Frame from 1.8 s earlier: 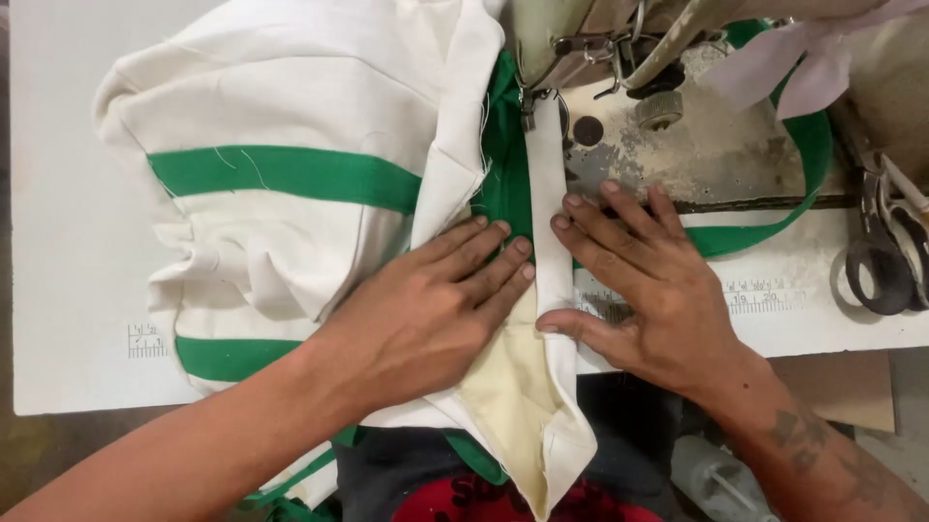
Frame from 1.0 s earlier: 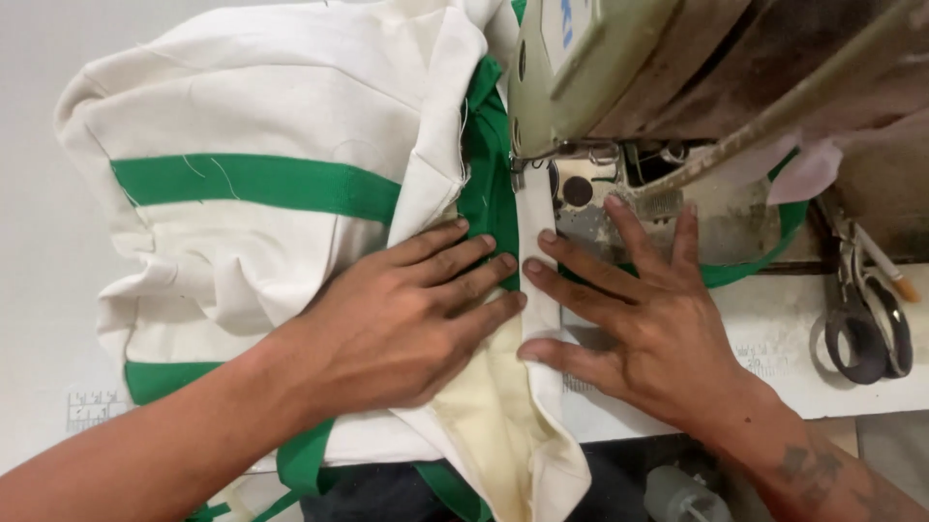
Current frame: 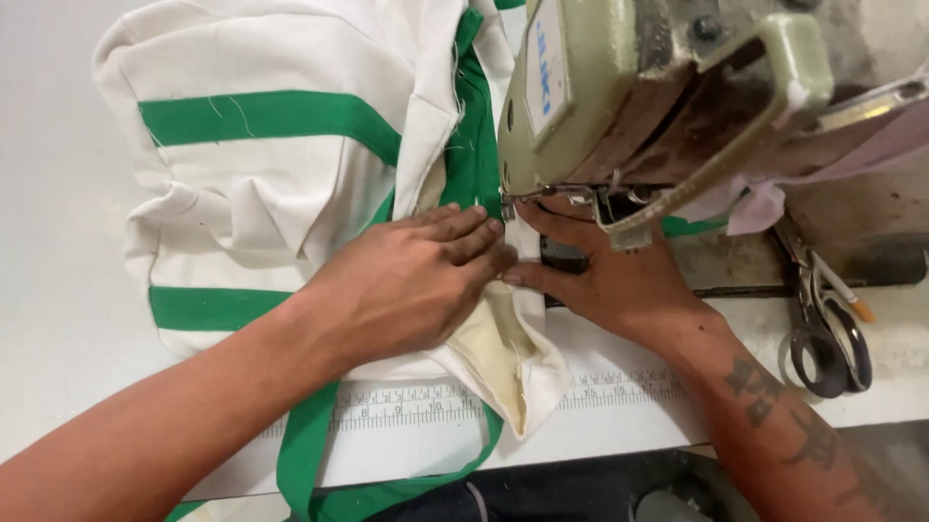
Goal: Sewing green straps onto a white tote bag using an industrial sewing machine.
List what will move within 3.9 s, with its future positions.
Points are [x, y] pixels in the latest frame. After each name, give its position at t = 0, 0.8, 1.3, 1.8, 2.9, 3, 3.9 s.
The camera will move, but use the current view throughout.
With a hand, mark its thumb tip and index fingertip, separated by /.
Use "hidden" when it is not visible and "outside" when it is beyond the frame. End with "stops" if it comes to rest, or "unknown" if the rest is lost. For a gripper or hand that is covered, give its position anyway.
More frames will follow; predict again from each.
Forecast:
white tote bag with green straps: [327, 181] [336, 174] [493, 274] stops
left hand: [487, 283]/[515, 244] [483, 276]/[521, 239] [418, 298]/[443, 225] [409, 287]/[434, 222] [426, 235]/[450, 222] [416, 254]/[437, 219] [408, 268]/[430, 221]
right hand: [511, 270]/[523, 208] [900, 280]/outside outside outside outside outside outside

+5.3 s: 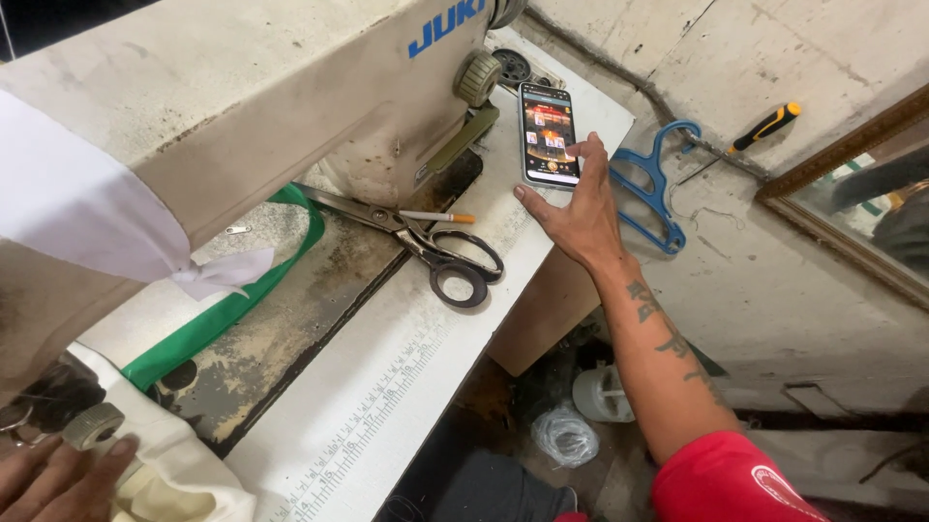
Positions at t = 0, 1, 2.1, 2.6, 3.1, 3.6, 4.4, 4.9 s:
left hand: [102, 477]/[125, 438] [117, 478]/[129, 435] [120, 493]/[128, 440] [123, 491]/[128, 441] [101, 495]/[129, 437] [104, 484]/[128, 433] [99, 466]/[128, 435] [100, 474]/[129, 432]
right hand: [522, 190]/[567, 155] [522, 191]/[554, 164] [520, 192]/[555, 146] [522, 192]/[582, 139] [522, 191]/[556, 159] [521, 193]/[552, 161] [522, 192]/[552, 164] [521, 193]/[569, 151]

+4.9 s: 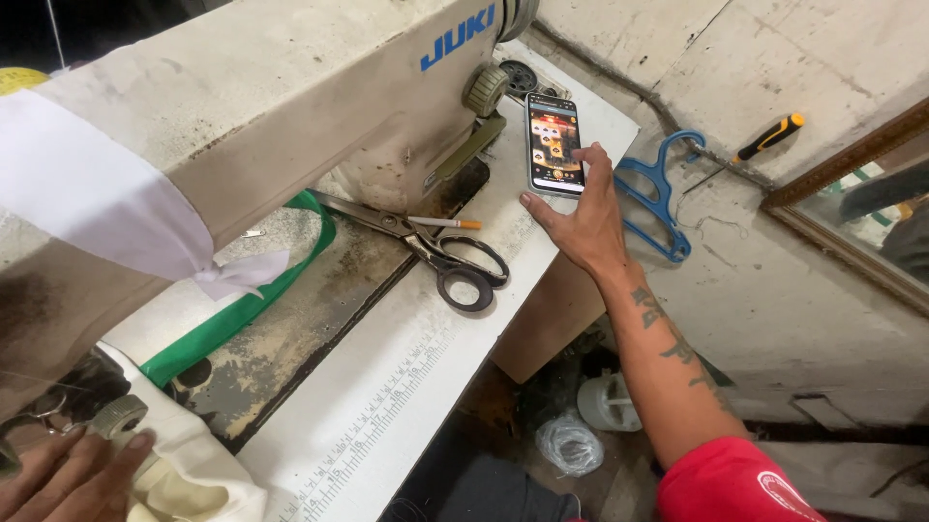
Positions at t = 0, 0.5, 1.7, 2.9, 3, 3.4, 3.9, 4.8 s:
left hand: [113, 469]/[142, 428] [122, 466]/[140, 432] [106, 465]/[139, 434] [54, 458]/[28, 483] [107, 475]/[139, 436] [124, 472]/[148, 434] [130, 471]/[144, 431] [117, 475]/[144, 435]
right hand: [527, 199]/[574, 159] [529, 198]/[561, 167] [528, 200]/[562, 167] [528, 200]/[557, 170] [529, 199]/[558, 168] [529, 200]/[559, 171] [530, 200]/[568, 169] [528, 201]/[582, 156]

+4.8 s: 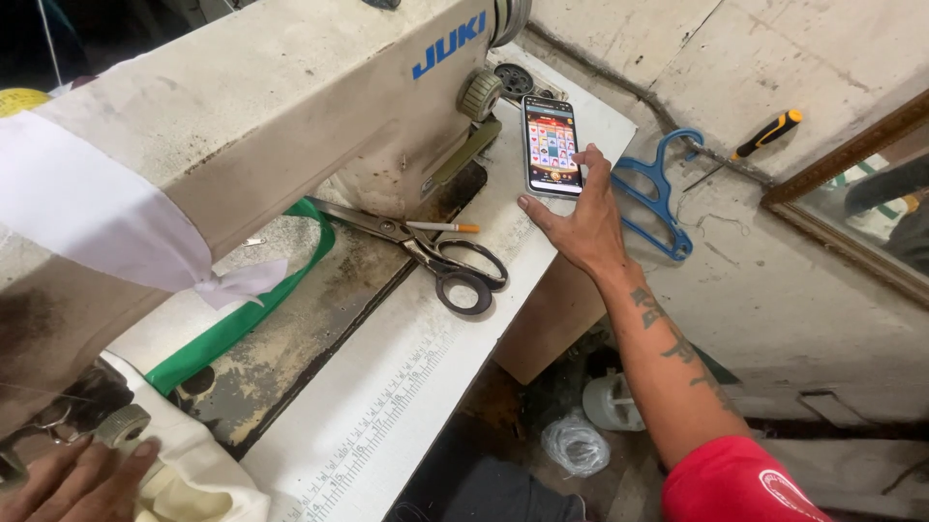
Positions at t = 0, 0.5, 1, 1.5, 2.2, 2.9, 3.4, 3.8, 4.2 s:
left hand: [123, 481]/[149, 441] [145, 486]/[153, 440] [122, 485]/[145, 437] [122, 469]/[148, 435] [121, 490]/[148, 441] [118, 468]/[150, 437] [126, 470]/[149, 437] [128, 487]/[147, 438] [126, 471]/[149, 437]
right hand: [526, 202]/[579, 156] [526, 203]/[577, 157] [530, 202]/[556, 177] [526, 202]/[570, 162] [526, 202]/[556, 165] [525, 203]/[572, 161] [526, 201]/[557, 173] [527, 203]/[566, 170] [527, 204]/[567, 171]

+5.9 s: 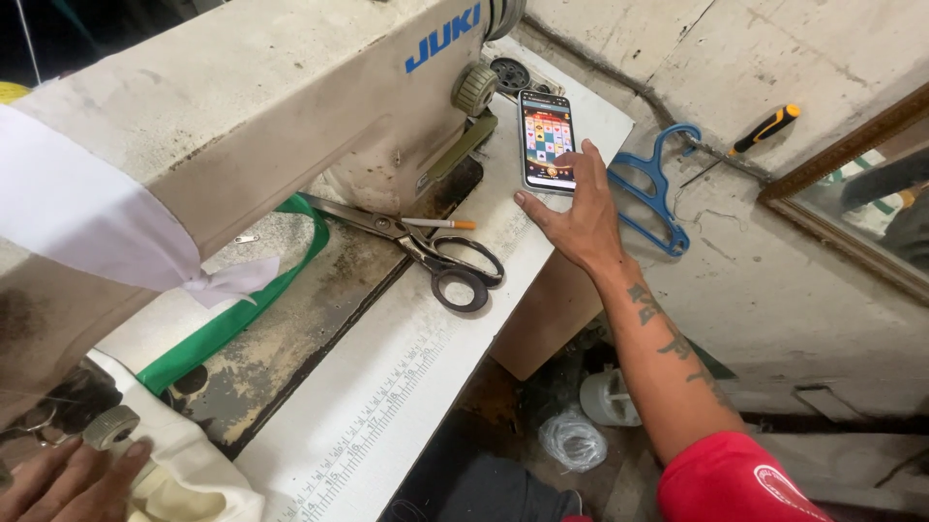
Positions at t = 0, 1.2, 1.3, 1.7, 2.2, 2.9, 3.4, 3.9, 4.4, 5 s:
left hand: [131, 472]/[144, 439] [70, 459]/[63, 476] [122, 478]/[142, 438] [114, 462]/[141, 435] [110, 473]/[138, 439] [117, 477]/[141, 436] stops
right hand: [522, 198]/[554, 166] [522, 198]/[549, 168] [521, 198]/[552, 157] [520, 197]/[570, 146] [519, 195]/[550, 168] [521, 197]/[562, 155] [521, 196]/[550, 168] stops

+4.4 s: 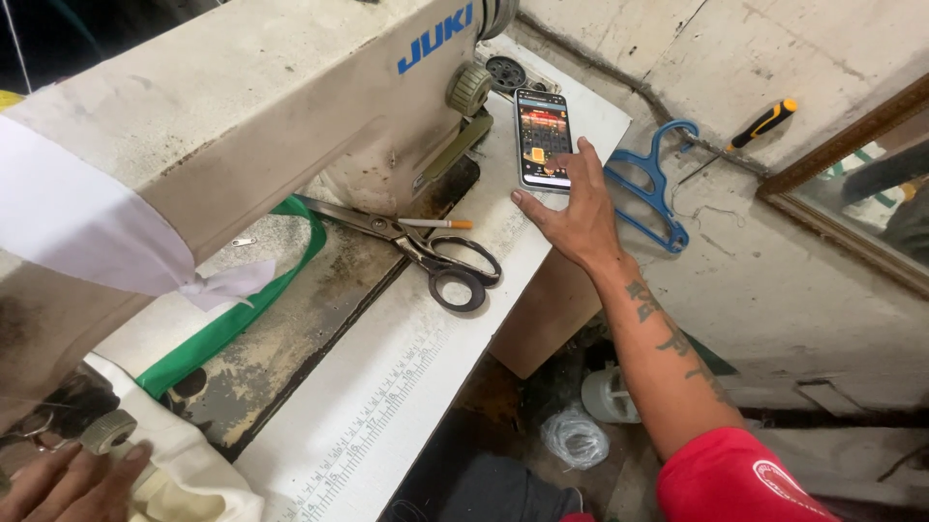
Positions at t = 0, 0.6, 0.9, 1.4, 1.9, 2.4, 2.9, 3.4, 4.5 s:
right hand: [519, 195]/[548, 167] [519, 195]/[555, 165] [520, 196]/[565, 158] [519, 196]/[550, 166] [519, 196]/[550, 165] [519, 196]/[551, 163] [518, 196]/[549, 165] [518, 197]/[564, 155] [518, 195]/[565, 139]

